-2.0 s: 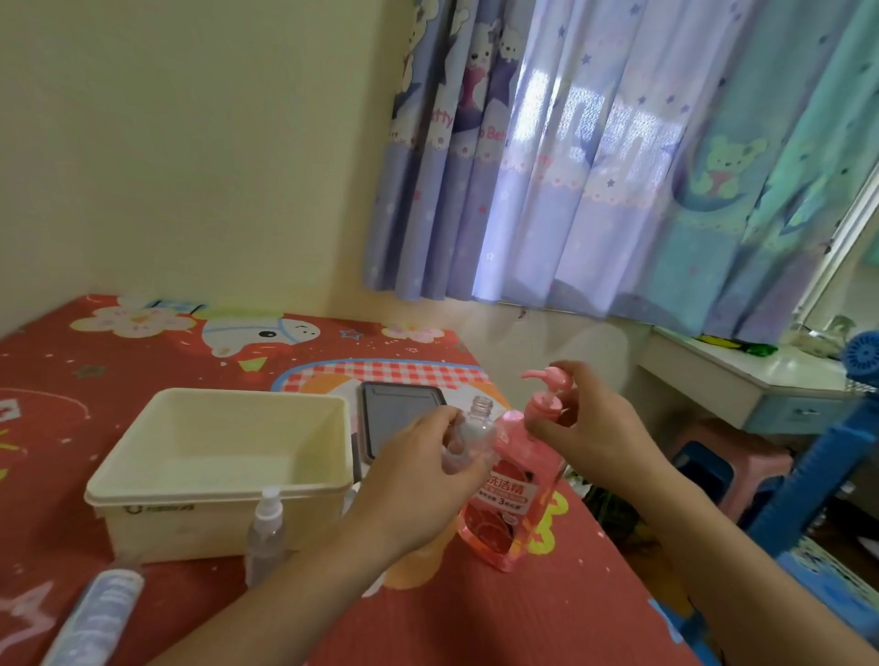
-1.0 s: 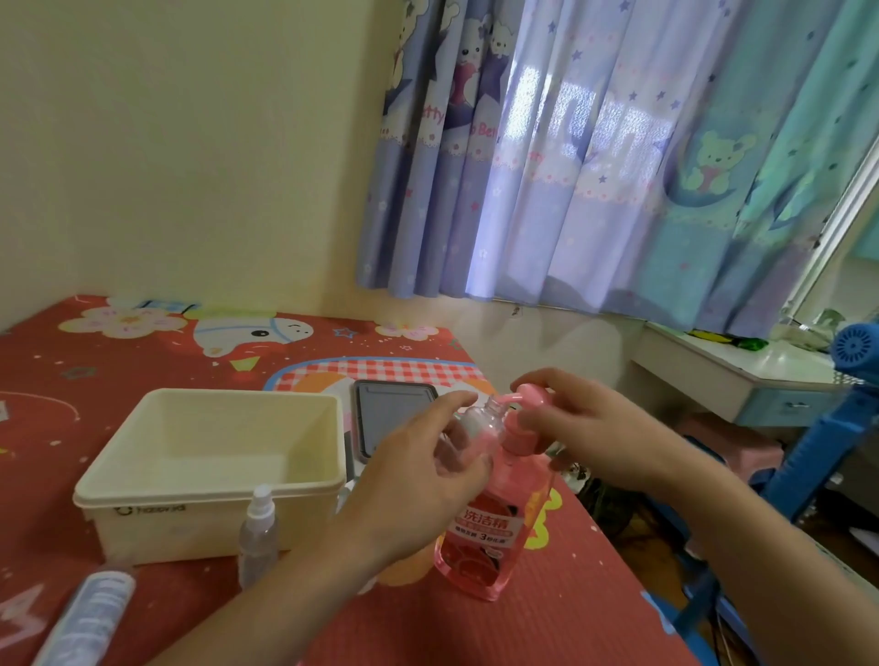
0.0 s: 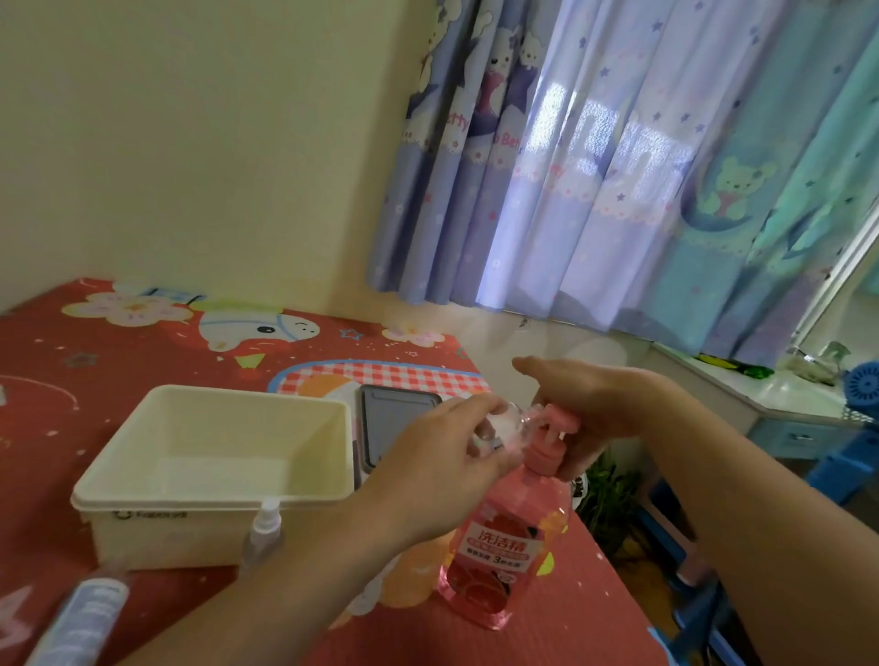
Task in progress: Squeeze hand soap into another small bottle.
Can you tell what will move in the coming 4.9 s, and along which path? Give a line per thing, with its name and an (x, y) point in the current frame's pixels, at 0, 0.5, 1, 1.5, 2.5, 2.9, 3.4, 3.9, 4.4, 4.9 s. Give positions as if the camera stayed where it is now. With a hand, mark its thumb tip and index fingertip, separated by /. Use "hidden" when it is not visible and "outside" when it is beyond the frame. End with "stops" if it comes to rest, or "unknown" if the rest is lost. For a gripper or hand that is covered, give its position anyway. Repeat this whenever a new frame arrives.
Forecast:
small clear round bottle: (494, 430) (489, 436) (492, 442) (493, 448) (497, 445) (498, 448) (497, 451) (499, 441) stops
left hand: (523, 444)/(512, 400) (512, 448)/(499, 404) (517, 458)/(498, 427) (514, 464)/(496, 424) (521, 464)/(504, 424) (521, 468)/(501, 421) (525, 470)/(503, 421) (525, 460)/(508, 411) (522, 463)/(503, 418) (524, 462)/(506, 419)
right hand: (506, 363)/(523, 428) (507, 370)/(524, 415) (523, 379)/(531, 409) (517, 390)/(521, 409) (489, 360)/(524, 412) (486, 364)/(533, 416) (489, 367)/(529, 420) (494, 347)/(524, 405) (494, 361)/(532, 414) (499, 349)/(535, 409)

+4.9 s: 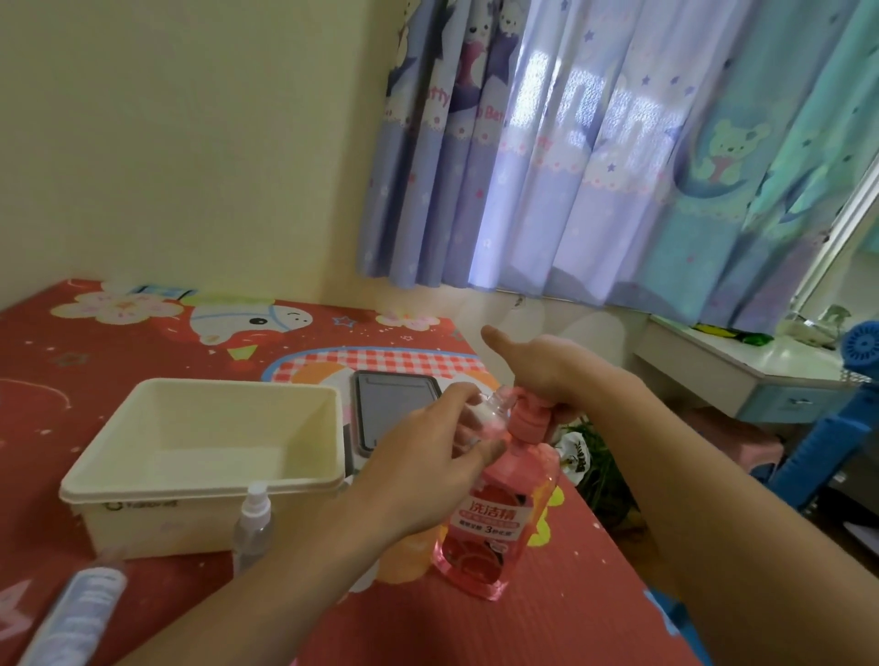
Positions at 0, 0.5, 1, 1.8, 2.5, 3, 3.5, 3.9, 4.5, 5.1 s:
right hand: (482, 324)/(522, 382) (488, 320)/(515, 372) (492, 335)/(511, 380) (497, 349)/(517, 383) (494, 344)/(506, 373) (516, 357)/(506, 355) (503, 349)/(493, 364) (496, 344)/(500, 370) (490, 331)/(505, 376) (494, 342)/(498, 370)

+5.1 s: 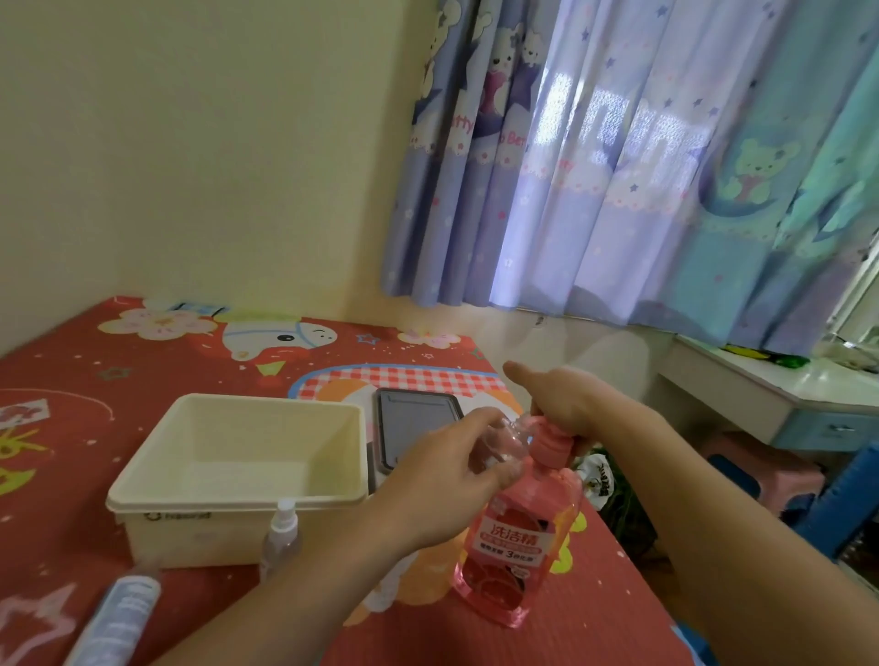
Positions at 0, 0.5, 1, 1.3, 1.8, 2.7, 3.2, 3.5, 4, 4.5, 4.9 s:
pink soap pump bottle: (518, 531) (515, 529) (510, 526) (510, 525) (506, 529) (511, 531) (511, 528) (510, 527) (520, 529) (525, 543) (533, 541)
right hand: (516, 365)/(520, 393) (505, 353)/(530, 411) (517, 370)/(519, 386) (503, 348)/(528, 400) (506, 362)/(534, 405) (536, 385)/(536, 407) (531, 389)/(541, 417) (522, 376)/(539, 403) (551, 402)/(547, 432) (552, 376)/(538, 414) (536, 467)/(541, 427)

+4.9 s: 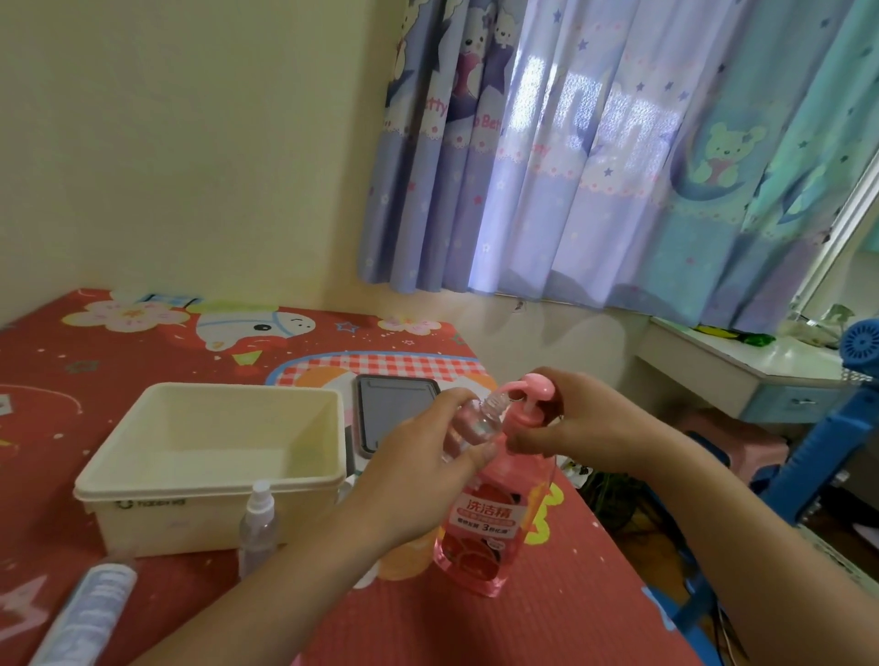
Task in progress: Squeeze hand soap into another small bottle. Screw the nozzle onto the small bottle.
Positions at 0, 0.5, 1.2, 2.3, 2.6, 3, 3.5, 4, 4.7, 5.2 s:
pink soap pump bottle: (494, 504) (503, 488) (516, 484) (441, 492) stops
small clear round bottle: (474, 424) (438, 435) (388, 418) (284, 408) (254, 413) (243, 419) (241, 431) stops
white spray nozzle with tube: hidden hidden hidden (353, 503) (358, 490) (365, 474) (377, 341) (266, 259) (214, 349) (239, 374)
left hand: (501, 437)/(488, 394) (470, 448)/(451, 416) (420, 429)/(404, 402) (311, 418)/(293, 377) (288, 423)/(267, 389) (276, 430)/(254, 399) (271, 440)/(251, 410) (275, 447)/(253, 413) (269, 439)/(249, 406) (278, 434)/(255, 395)
right hand: (508, 443)/(513, 405) (521, 426)/(528, 364) (521, 393)/(547, 335) (396, 450)/(403, 465) (362, 471)/(381, 478) (367, 474)/(377, 479) (386, 316)/(398, 338) (284, 267)/(289, 269) (238, 361)/(218, 340) (235, 382)/(280, 377)

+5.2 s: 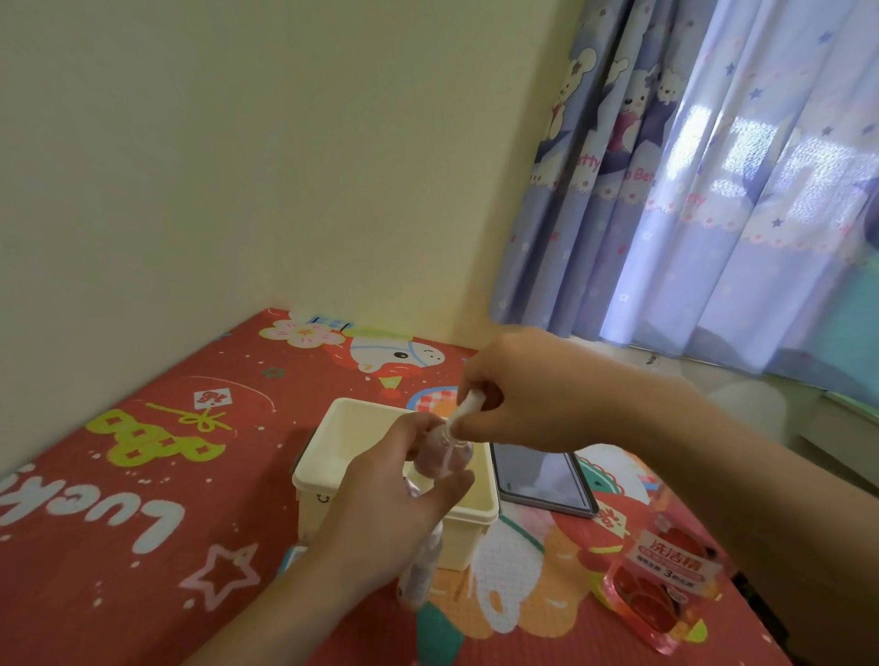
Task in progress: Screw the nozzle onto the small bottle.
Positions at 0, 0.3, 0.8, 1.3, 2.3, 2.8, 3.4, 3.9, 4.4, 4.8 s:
small clear round bottle: (439, 457) (442, 456) (448, 450) (447, 451) (420, 464) (396, 479) (373, 555) (370, 574) stops
white spray nozzle with tube: (467, 409) (468, 414) (475, 400) (473, 405) (442, 420) (416, 429) (386, 503) (379, 522) stops
small bottle with blue and white label: (291, 560) (291, 560) (291, 560) (291, 560) (291, 560) (291, 560) (291, 560) (291, 560) (292, 592) (290, 590)
left hand: (471, 465)/(454, 425) (471, 463)/(456, 429) (482, 461)/(466, 426) (482, 465)/(463, 430) (457, 477)/(438, 444) (431, 488)/(409, 444) (294, 496)/(286, 538) (305, 535)/(272, 559) (323, 553)/(280, 580) (320, 564)/(282, 597)
right hand: (448, 413)/(478, 413) (423, 365)/(479, 402) (434, 404)/(464, 392) (442, 407)/(482, 417) (421, 432)/(433, 428) (396, 435)/(408, 429) (361, 513)/(368, 492) (355, 531)/(367, 506) (363, 524)/(371, 502) (365, 517)/(383, 506)

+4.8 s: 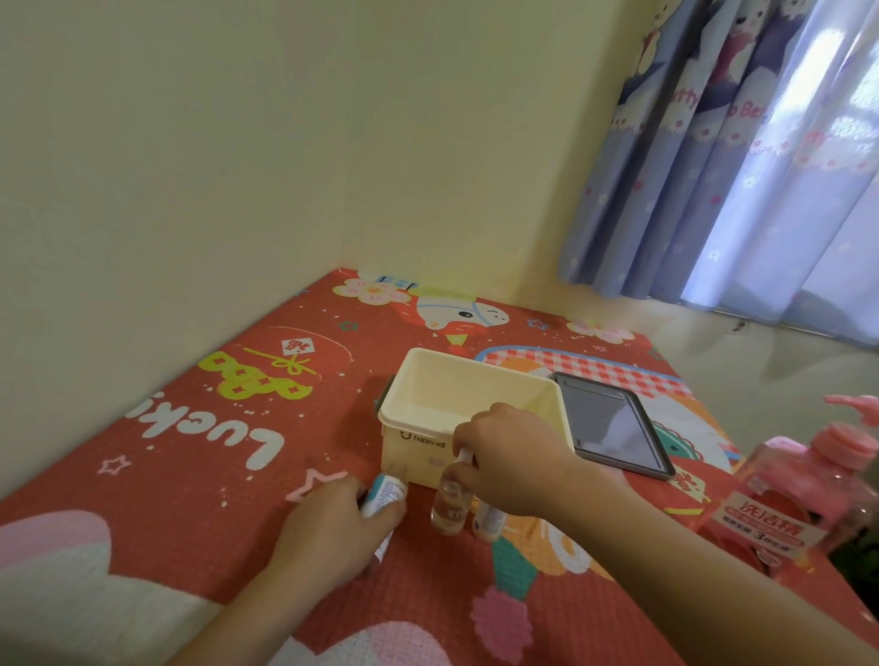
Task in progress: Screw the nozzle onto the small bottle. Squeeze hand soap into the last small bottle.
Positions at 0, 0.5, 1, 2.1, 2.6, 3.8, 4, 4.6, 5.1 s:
pink soap pump bottle: (782, 507) (782, 507) (782, 507) (782, 507) (776, 528) (732, 540) (721, 544) stops
small bottle with blue and white label: (380, 509) (383, 496) (448, 463) (761, 460) (753, 454) (762, 431) (743, 433) (739, 428) (732, 427)
left hand: (405, 491)/(372, 516) (409, 491)/(385, 486) (457, 468)/(432, 444) (727, 461)/(687, 439) (728, 456)/(701, 435) (750, 448)/(729, 417) (755, 459)/(714, 429) (760, 458)/(718, 416) (755, 455)/(717, 418)
right hand: (446, 453)/(461, 446) (444, 452)/(462, 442) (514, 400)/(508, 415) (845, 433)/outside (764, 505)/(788, 456) (745, 371)/(757, 424) (749, 411)/(745, 432) (734, 372)/(747, 435) (731, 361)/(737, 426)

